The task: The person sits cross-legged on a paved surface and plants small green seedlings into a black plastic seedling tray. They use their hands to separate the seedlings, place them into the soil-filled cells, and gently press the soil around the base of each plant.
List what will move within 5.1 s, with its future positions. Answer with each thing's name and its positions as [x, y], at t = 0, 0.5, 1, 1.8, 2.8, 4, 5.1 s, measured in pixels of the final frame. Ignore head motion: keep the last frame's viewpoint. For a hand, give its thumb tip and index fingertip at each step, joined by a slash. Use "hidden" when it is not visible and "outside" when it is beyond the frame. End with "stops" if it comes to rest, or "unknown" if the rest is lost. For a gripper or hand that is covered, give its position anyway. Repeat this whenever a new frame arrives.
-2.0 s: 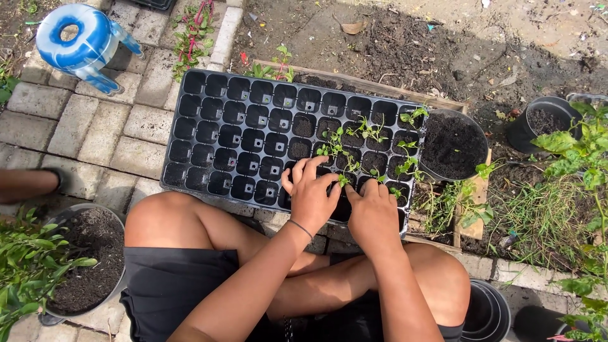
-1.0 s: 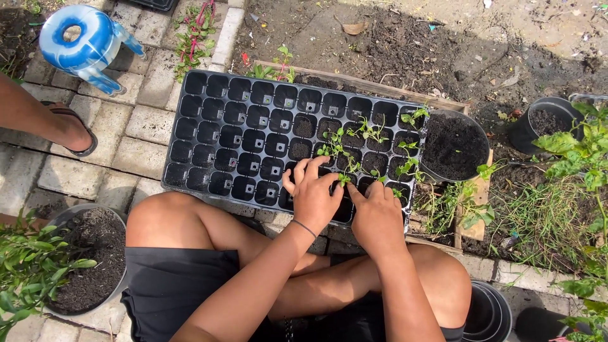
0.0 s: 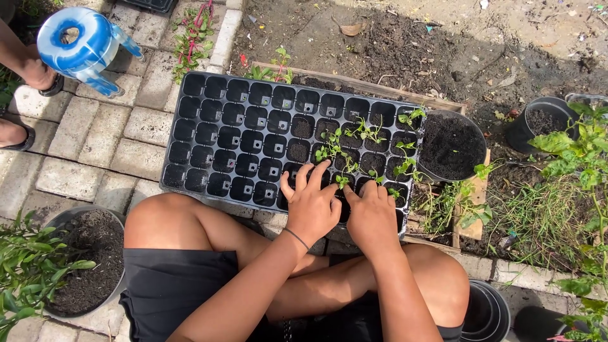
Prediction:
left hand: [331, 194]/[335, 188] [328, 197]/[334, 185] [329, 198]/[335, 186] [325, 198]/[334, 180] [340, 183]/[337, 176] [334, 187]/[337, 172] [329, 198]/[337, 187]
right hand: [357, 205]/[345, 189] [357, 205]/[344, 187] [359, 204]/[346, 189] [359, 197]/[352, 180] [359, 193]/[353, 179] [359, 195]/[355, 181] [355, 200]/[344, 191]

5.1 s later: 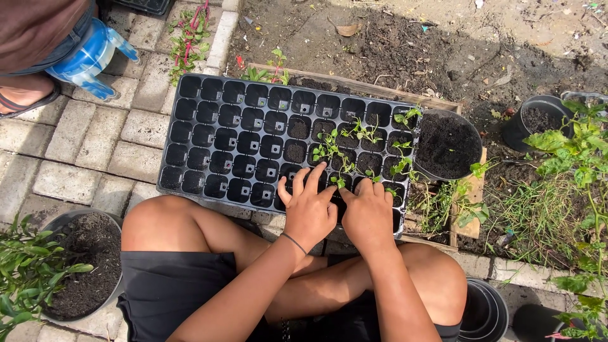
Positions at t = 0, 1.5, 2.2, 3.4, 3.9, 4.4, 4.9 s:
left hand: [326, 200]/[334, 188] [305, 194]/[318, 190] [292, 189]/[305, 187] [326, 213]/[340, 212] [365, 156]/[369, 166] [373, 162]/[374, 165] [362, 158]/[362, 158]
right hand: [352, 201]/[341, 192] [422, 159]/[420, 151] [423, 168]/[423, 155] [363, 199]/[358, 183] [378, 190]/[373, 179] [388, 186]/[387, 178] [369, 193]/[369, 177]

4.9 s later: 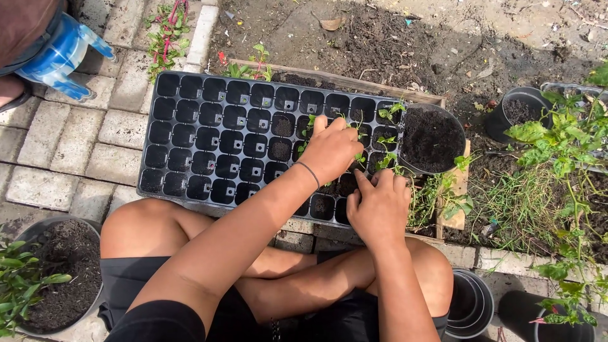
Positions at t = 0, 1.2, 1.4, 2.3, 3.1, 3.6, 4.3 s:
left hand: [350, 156]/[350, 156] [342, 151]/[357, 151] [332, 186]/[345, 185] [330, 211]/[340, 191] [307, 220]/[317, 213] [326, 211]/[337, 195] [373, 209]/[385, 196]
right hand: [357, 192]/[357, 176] [359, 192]/[355, 173] [369, 194]/[361, 180] [364, 210]/[358, 188] [350, 214]/[341, 196] [358, 217]/[351, 196] [413, 198]/[412, 193]

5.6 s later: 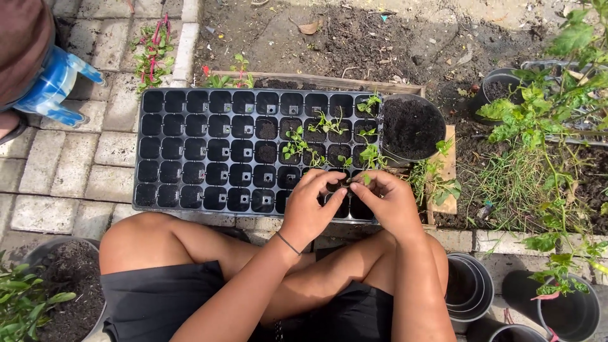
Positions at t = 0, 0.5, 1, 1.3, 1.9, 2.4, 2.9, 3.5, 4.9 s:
small green seedling: [361, 178] [340, 168] [338, 172] [331, 174] stops
left hand: [343, 190]/[344, 178] [312, 193]/[319, 185] [332, 188]/[329, 165] [328, 185]/[325, 163] [331, 185]/[327, 163] [331, 183]/[328, 162] [331, 182]/[330, 161] [329, 183]/[328, 159] [329, 180]/[327, 155]
right hand: [353, 189]/[355, 184] [342, 182]/[346, 178] [342, 185]/[345, 178] [338, 183]/[342, 173] [339, 182]/[340, 170] [338, 183]/[338, 168] [352, 206]/[344, 191] [348, 193]/[338, 179] [356, 201]/[345, 186]

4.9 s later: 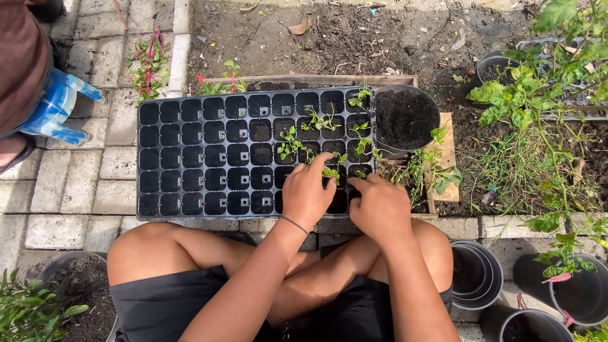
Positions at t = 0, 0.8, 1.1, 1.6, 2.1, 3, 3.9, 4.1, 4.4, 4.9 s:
small green seedling: [331, 173] [337, 166] [338, 166] [342, 161] [334, 163] [337, 167] [335, 167] [329, 174] [336, 170] [338, 172]
left hand: [331, 180]/[327, 155] [334, 176]/[334, 148] [334, 177]/[335, 149] [320, 184]/[326, 157] [334, 205]/[330, 180] [328, 205]/[327, 178] [329, 204]/[328, 181] [330, 207]/[328, 184] [330, 207]/[327, 182] [331, 201]/[329, 177]
right hand: [360, 199]/[349, 185] [342, 205]/[339, 189] [340, 208]/[339, 195] [349, 206]/[342, 186] [348, 202]/[347, 177] [347, 196]/[347, 178] [349, 197]/[347, 178] [345, 191]/[345, 177] [346, 186]/[348, 175] [344, 189]/[349, 180]

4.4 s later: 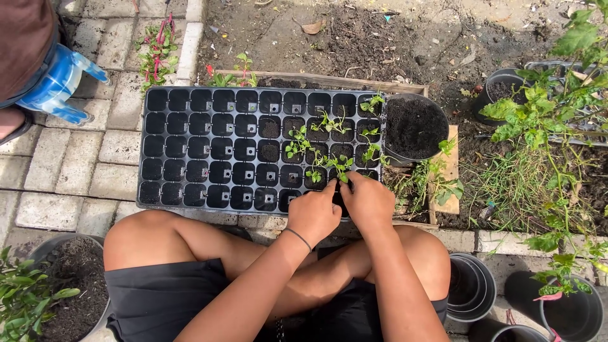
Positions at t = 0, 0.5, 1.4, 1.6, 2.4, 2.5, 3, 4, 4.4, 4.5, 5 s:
thin-stemmed green seedling: hidden hidden hidden hidden hidden hidden hidden [432, 161] [448, 167] [452, 171] [463, 182]
left hand: [331, 205]/[329, 179] [332, 198]/[331, 174] [331, 203]/[328, 179] [334, 206]/[330, 181] [330, 206]/[330, 180] [328, 205]/[331, 181] [363, 212]/[371, 201] [378, 224]/[387, 211] [374, 224]/[382, 209] [373, 224]/[381, 209] [341, 182]/[346, 151]
right hand: [348, 184]/[350, 174] [346, 188]/[351, 179] [349, 189]/[350, 178] [347, 189]/[348, 177] [356, 189]/[354, 178] [362, 192]/[358, 179] [438, 189]/[440, 187] [415, 177]/[424, 178] [444, 182]/[443, 183] [454, 184]/[456, 184] [456, 204]/[471, 190]

